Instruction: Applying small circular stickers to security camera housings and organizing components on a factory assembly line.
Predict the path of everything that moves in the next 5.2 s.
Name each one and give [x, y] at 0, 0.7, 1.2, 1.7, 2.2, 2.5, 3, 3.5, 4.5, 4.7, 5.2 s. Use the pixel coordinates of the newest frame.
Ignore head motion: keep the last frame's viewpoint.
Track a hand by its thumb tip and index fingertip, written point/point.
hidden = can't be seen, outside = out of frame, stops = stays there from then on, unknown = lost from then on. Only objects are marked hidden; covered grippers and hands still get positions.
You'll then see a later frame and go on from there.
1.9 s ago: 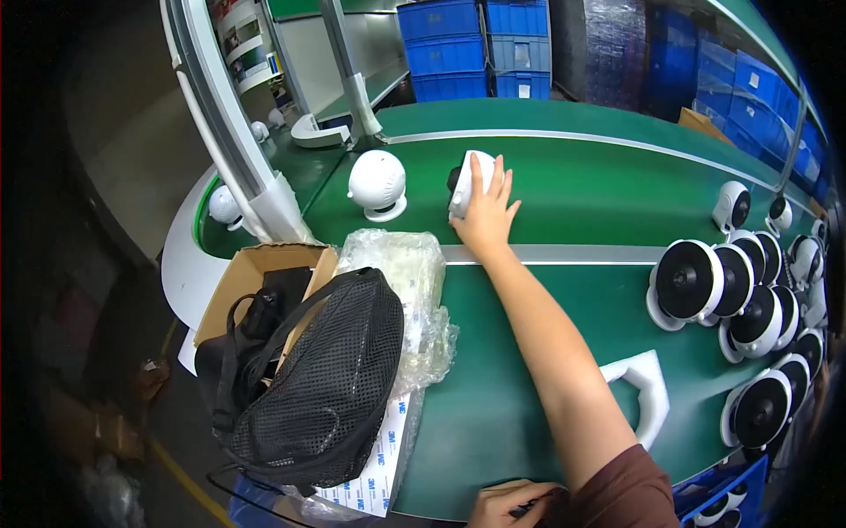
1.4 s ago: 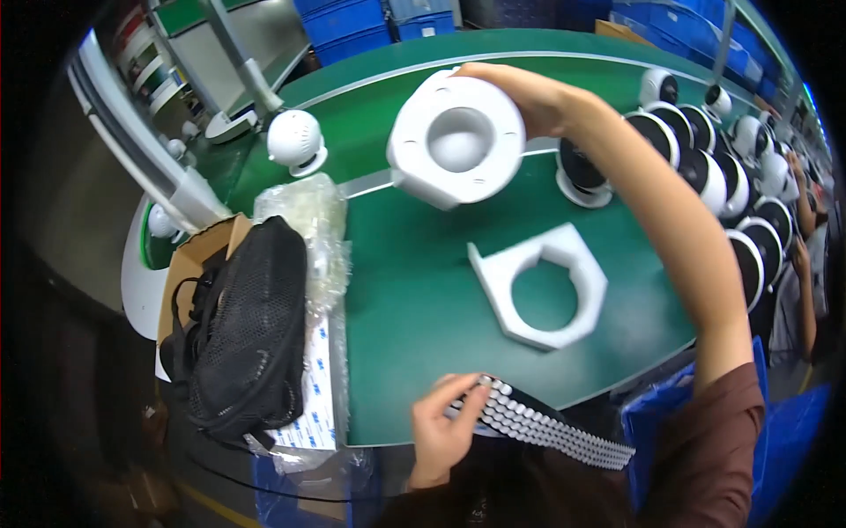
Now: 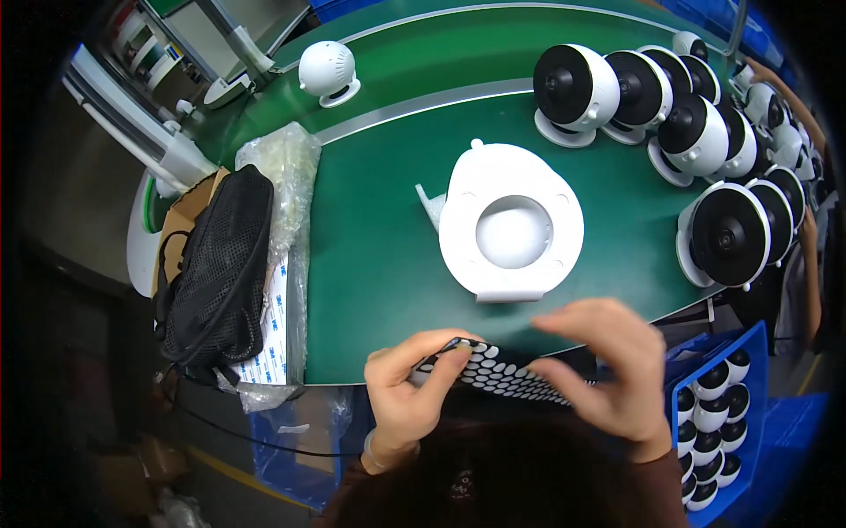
black sticker strip with white dots: [506, 375] [499, 366] [500, 366] [495, 355] [506, 339] [506, 338] [503, 349] [493, 364] [498, 352] [517, 352] [518, 350]
small black round sticker: hidden hidden hidden hidden hidden hidden hidden hidden hidden [583, 282] [566, 271]
left hand: [460, 347]/[466, 333] [480, 345]/[471, 344] [481, 343]/[474, 341] [482, 336]/[474, 332] [495, 320]/[490, 300] [494, 319]/[492, 296] [480, 329]/[475, 310] [464, 350]/[466, 337] [469, 334]/[468, 322] [474, 318]/[472, 301] [485, 320]/[481, 299]
right hand: [538, 349]/[544, 314] [520, 348]/[528, 340] [519, 343]/[528, 333] [531, 339]/[531, 328] [516, 277]/[519, 270] [517, 281]/[520, 273] [530, 264]/[528, 257] [523, 362]/[529, 346] [536, 351]/[538, 342] [596, 288]/[603, 281] [581, 269]/[585, 265]

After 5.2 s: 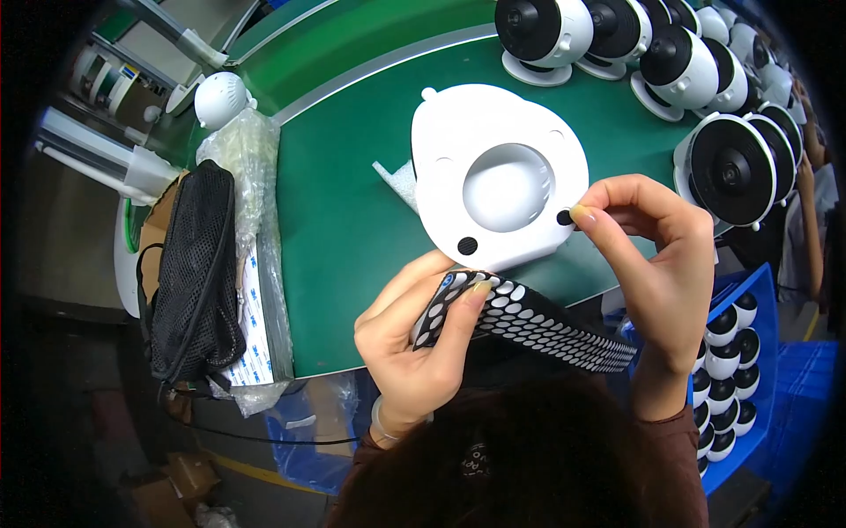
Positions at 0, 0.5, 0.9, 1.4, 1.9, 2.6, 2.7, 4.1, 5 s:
black sticker strip with white dots: [518, 315] [498, 333] [482, 329] [491, 329] [486, 327] [501, 310] [501, 308] [466, 345] [481, 334]
left hand: [475, 285]/[467, 261] [447, 311]/[444, 297] [438, 306]/[435, 294] [443, 311]/[439, 299] [441, 304]/[436, 294] [455, 274]/[448, 255] [460, 274]/[451, 250] [455, 323]/[416, 313] [461, 311]/[413, 314]
right hand: [582, 214]/[585, 209] [552, 311]/[555, 294] [519, 319]/[532, 309] [524, 310]/[537, 300] [522, 304]/[536, 298] [505, 168]/[510, 155] [505, 160]/[505, 147] [510, 339]/[514, 321] [513, 312]/[520, 303]

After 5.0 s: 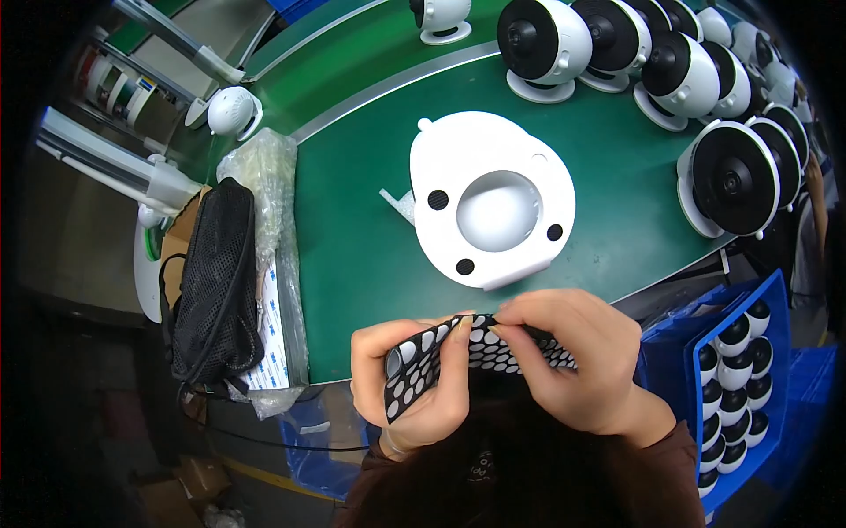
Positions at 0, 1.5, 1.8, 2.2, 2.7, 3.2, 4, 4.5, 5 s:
white round camera with black face and ring base: [493, 199] [500, 192] [468, 193] [422, 89] [373, 32] [430, 24] [476, 5] stops
white round camera with black face and ring base: [234, 112] [234, 112] [234, 112] [234, 112] [234, 112] [234, 112] [299, 24] [404, 97] [478, 189]
black sticker strip with white dots: [480, 346] [502, 327] [482, 334] [448, 360] [442, 362] [446, 360] [412, 352] [462, 352] [486, 346]
left hand: [463, 324]/[417, 326] [479, 287]/[448, 277] [460, 297]/[434, 282] [403, 326]/[379, 317] [419, 341]/[395, 335] [426, 350]/[396, 341] [425, 345]/[399, 338] [423, 317]/[403, 307] [450, 305]/[429, 298]
right hand: [512, 325]/[516, 317] [569, 151]/[566, 125] [505, 239]/[419, 192] [329, 43]/[335, 51] [408, 47]/[405, 46] [444, 63]/[459, 60] [350, 53]/[347, 1] [436, 46]/[438, 83] [550, 97]/[569, 76]

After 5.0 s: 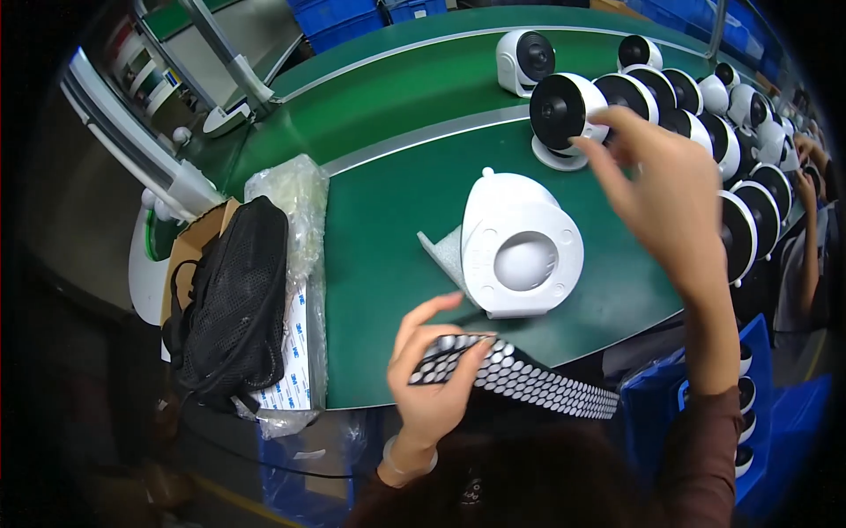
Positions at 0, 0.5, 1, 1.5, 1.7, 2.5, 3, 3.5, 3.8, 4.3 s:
black sticker strip with white dots: [513, 376] [474, 376] [509, 409] [514, 391] [514, 390] [503, 381] [506, 364] [503, 372] [491, 391] [503, 389]
left hand: [483, 340]/[467, 332] [453, 355]/[425, 336] [497, 393]/[498, 371] [501, 371]/[505, 358] [499, 369]/[502, 355] [482, 354]/[481, 340] [497, 339]/[496, 326] [492, 350]/[487, 336] [471, 373]/[475, 359] [489, 362]/[492, 359]
right hand: [585, 174]/[600, 156] [504, 372]/[502, 357] [520, 391]/[518, 375] [531, 371]/[539, 360] [531, 369]/[538, 359] [530, 358]/[531, 353] [520, 290]/[523, 285] [530, 277]/[534, 255] [519, 375]/[516, 355] [521, 369]/[527, 357]

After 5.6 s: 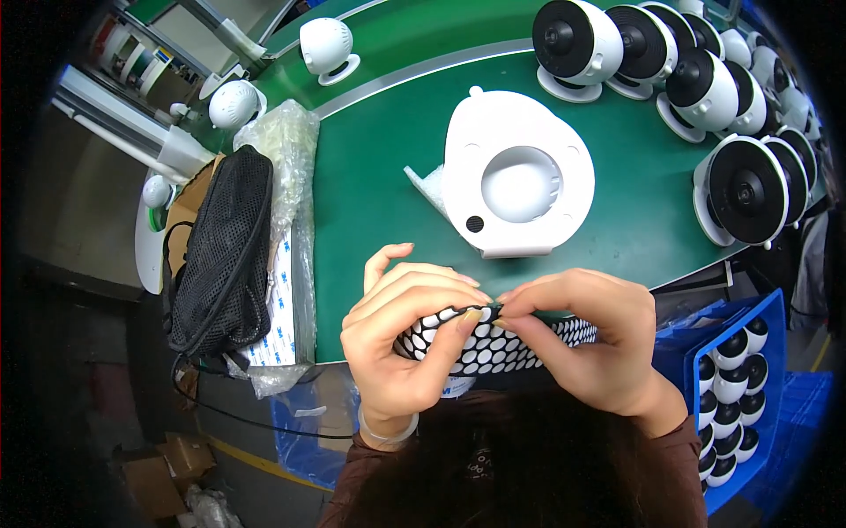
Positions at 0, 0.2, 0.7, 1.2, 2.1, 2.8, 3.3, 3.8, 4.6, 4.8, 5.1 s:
black sticker strip with white dots: [492, 345] [488, 345] [502, 332] [513, 315] [494, 358] [510, 344] [513, 343] [544, 319] [518, 345] [496, 351] [501, 359]
left hand: [468, 315]/[474, 307] [467, 315]/[473, 307] [458, 282]/[458, 270] [490, 270]/[484, 257] [466, 339]/[475, 318] [485, 326]/[490, 318] [492, 308]/[493, 304] [499, 289]/[497, 281] [462, 323]/[466, 314] [468, 339]/[472, 323] [476, 338]/[480, 326]
right hand: [514, 322]/[518, 309] [510, 319]/[517, 308] [595, 268]/[601, 255] [590, 220]/[595, 215] [517, 357]/[513, 318] [535, 327]/[535, 319] [549, 318]/[551, 311] [603, 160]/[603, 158] [597, 261]/[594, 227] [530, 345]/[524, 318] [525, 341]/[525, 325]

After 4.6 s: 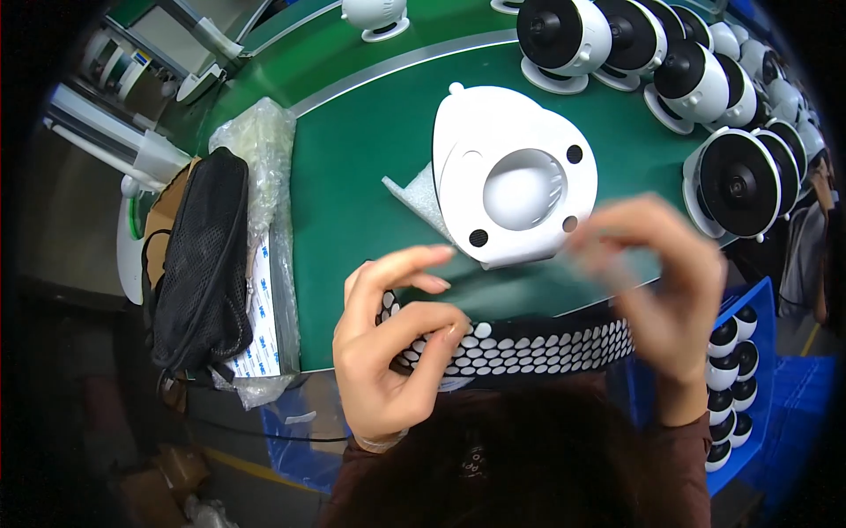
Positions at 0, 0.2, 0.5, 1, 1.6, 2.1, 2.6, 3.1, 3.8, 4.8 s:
white round camera with black face and ring base: [514, 176] [514, 176] [514, 176] [514, 176] [514, 176] [503, 173] [504, 173] [501, 169] [302, 37] [399, 4]
black sticker strip with white dots: [509, 350] [486, 356] [492, 364] [508, 344] [532, 317] [526, 320] [527, 319] [526, 319] [485, 343] [459, 348]
left hand: [449, 329]/[453, 319] [457, 346]/[460, 329] [465, 344]/[468, 331] [488, 309]/[486, 311] [484, 278]/[479, 272] [495, 277]/[486, 276] [495, 278]/[485, 277] [483, 278]/[477, 272] [433, 327]/[434, 326] [436, 335]/[430, 331]
right hand: [590, 260]/[587, 225] [521, 348]/[514, 321] [516, 344]/[515, 328] [536, 319]/[536, 315] [522, 145]/[528, 139] [505, 152]/[514, 146] [513, 153]/[521, 147] [479, 150]/[480, 139] [341, 57]/[334, 49] [306, 83]/[284, 33]

